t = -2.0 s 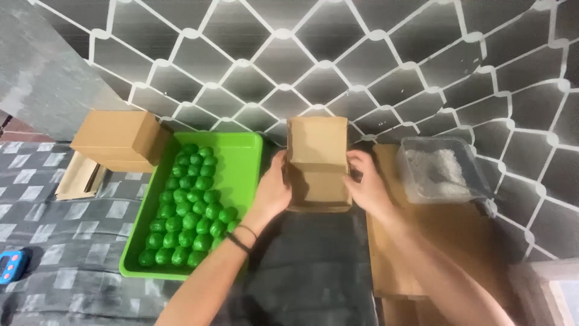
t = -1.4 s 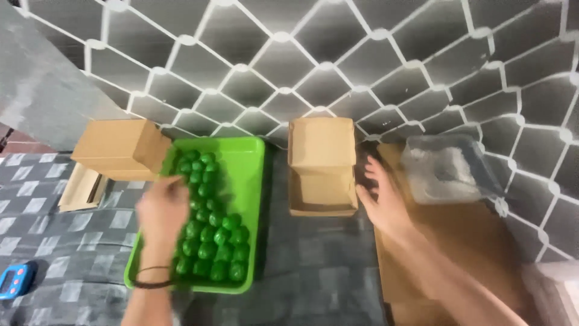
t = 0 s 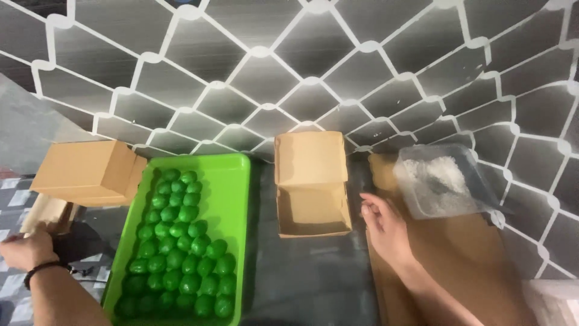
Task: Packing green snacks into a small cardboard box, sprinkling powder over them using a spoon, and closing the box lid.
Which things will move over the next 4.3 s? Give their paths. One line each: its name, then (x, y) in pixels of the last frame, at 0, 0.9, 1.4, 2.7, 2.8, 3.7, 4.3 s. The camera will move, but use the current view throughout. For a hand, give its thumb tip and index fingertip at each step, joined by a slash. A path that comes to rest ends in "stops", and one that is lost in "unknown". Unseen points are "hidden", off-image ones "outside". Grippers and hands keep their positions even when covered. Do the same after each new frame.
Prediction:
brown paper liner sheet: (45, 216) (19, 222) (191, 194) (315, 211) (315, 212) (316, 218) (314, 221)
left hand: (51, 220)/(21, 234) outside/(8, 231) (214, 231)/(208, 223) (289, 185)/(282, 185) (287, 187)/(280, 184) (287, 196)/(284, 191) (281, 211)/(287, 193)
right hand: (367, 208)/(361, 197) (370, 203)/(365, 192) (356, 231)/(347, 206) (349, 190)/(350, 183) (348, 190)/(349, 185) (346, 199)/(348, 190) (339, 205)/(340, 200)

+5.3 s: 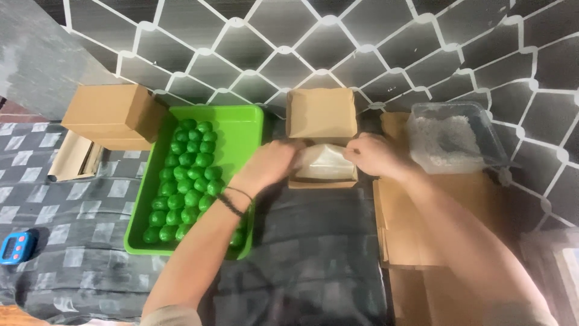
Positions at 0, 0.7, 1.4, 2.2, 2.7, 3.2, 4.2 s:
left hand: (296, 160)/(295, 160) (328, 198)/(316, 171) (321, 188)/(310, 177) (316, 191)/(305, 175) (318, 190)/(303, 179) (312, 193)/(302, 187) (311, 194)/(294, 184)
right hand: (349, 154)/(353, 165) (345, 159)/(341, 158) (346, 155)/(338, 148) (330, 191)/(333, 180) (335, 192)/(339, 184) (334, 194)/(336, 184) (345, 188)/(347, 181)

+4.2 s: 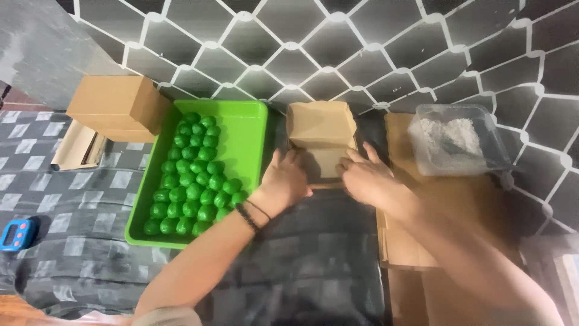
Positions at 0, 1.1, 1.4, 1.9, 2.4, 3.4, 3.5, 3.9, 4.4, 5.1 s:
round green snack: (239, 198) (239, 198) (239, 198) (239, 198) (239, 198) (229, 196) (228, 196) (231, 192) (251, 184) hidden
round green snack: (233, 186) (233, 186) (233, 186) (233, 186) (233, 186) (231, 178) (231, 177) (230, 174) (242, 138) (287, 141)
left hand: (313, 190)/(296, 180) (302, 184)/(296, 184) (297, 177)/(293, 181) (300, 184)/(295, 186) (314, 182)/(322, 161) (223, 192)/(223, 186) (220, 192)/(223, 186) (222, 180)/(227, 175) (247, 150)/(238, 133) (287, 148)/(281, 134)
right hand: (347, 186)/(349, 179) (345, 189)/(350, 182) (345, 191)/(353, 182) (343, 187)/(351, 183) (330, 191)/(339, 178) (245, 203)/(239, 204) (243, 203)/(237, 203) (239, 202)/(236, 201) (255, 190)/(246, 170) (303, 154)/(304, 150)

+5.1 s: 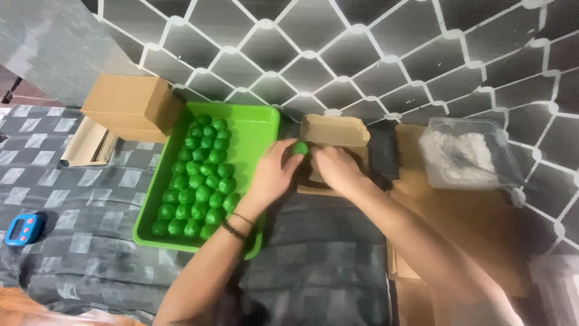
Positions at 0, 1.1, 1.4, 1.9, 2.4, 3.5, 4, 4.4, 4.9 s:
round green snack: (300, 149) (288, 144) (290, 146) (295, 147) (319, 155) (325, 162) stops
left hand: (301, 156)/(295, 141) (286, 148)/(280, 140) (288, 150)/(279, 140) (295, 154)/(291, 139) (318, 168)/(318, 142) (305, 160)/(305, 157) (306, 162)/(305, 156) (306, 161)/(305, 156) (285, 158)/(287, 149)
right hand: (316, 162)/(317, 158) (322, 161)/(318, 150) (322, 160)/(317, 148) (321, 164)/(316, 150) (321, 161)/(323, 143) (337, 166)/(334, 162) (337, 163)/(326, 153) (336, 163)/(328, 152) (327, 187)/(317, 169)

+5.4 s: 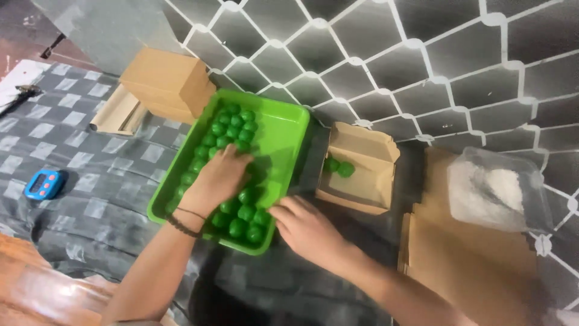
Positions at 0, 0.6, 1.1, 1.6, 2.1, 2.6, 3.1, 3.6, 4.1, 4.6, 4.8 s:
round green snack: (247, 196) (251, 195) (267, 203) (376, 173) (359, 172) hidden hidden hidden (360, 173) stops
round green snack: hidden hidden hidden (303, 148) (331, 168) (334, 171) (366, 163) (368, 171) (372, 178) hidden hidden
left hand: (243, 176)/(247, 166) (246, 169)/(250, 158) (247, 165)/(250, 158) (307, 155)/(307, 142) (332, 172)/(339, 160) (336, 176)/(342, 165) (372, 170)/(364, 153) (362, 174)/(358, 167) (341, 211)/(344, 208) (336, 211)/(339, 210) (336, 211)/(341, 210)
right hand: (277, 221)/(270, 212) (255, 198)/(250, 192) (270, 209)/(264, 192) (375, 180)/(373, 163) (365, 173)/(360, 165) (368, 180)/(359, 165) (371, 182)/(370, 153) (373, 180)/(364, 159) (375, 178)/(369, 173) (373, 178)/(370, 177) (372, 181)/(369, 180)

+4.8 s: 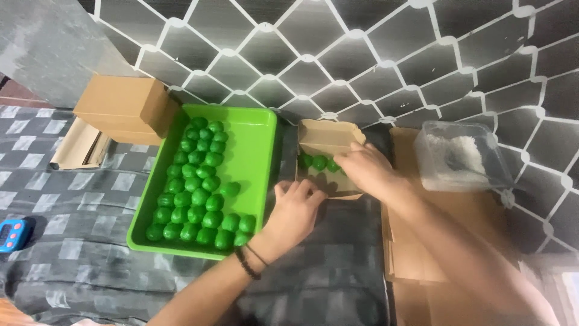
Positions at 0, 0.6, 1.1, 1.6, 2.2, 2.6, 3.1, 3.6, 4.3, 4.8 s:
round green snack: (230, 190) (230, 190) (230, 190) (230, 190) (230, 190) (230, 190) (228, 195) (226, 199) (323, 211) (297, 206)
left hand: (315, 204)/(319, 202) (315, 204)/(320, 203) (313, 202)/(321, 201) (310, 202)/(321, 198) (281, 201)/(288, 189) (220, 197)/(221, 177) (209, 199)/(223, 184) (212, 205)/(230, 193) (318, 219)/(331, 199) (294, 217)/(304, 195)
right hand: (346, 169)/(342, 169) (347, 162)/(346, 162) (345, 163)/(341, 161) (354, 184)/(350, 176) (371, 225)/(370, 193) (363, 236)/(355, 219) (364, 237)/(354, 222) (365, 236)/(355, 223) (352, 239)/(350, 217) (352, 244)/(350, 216)

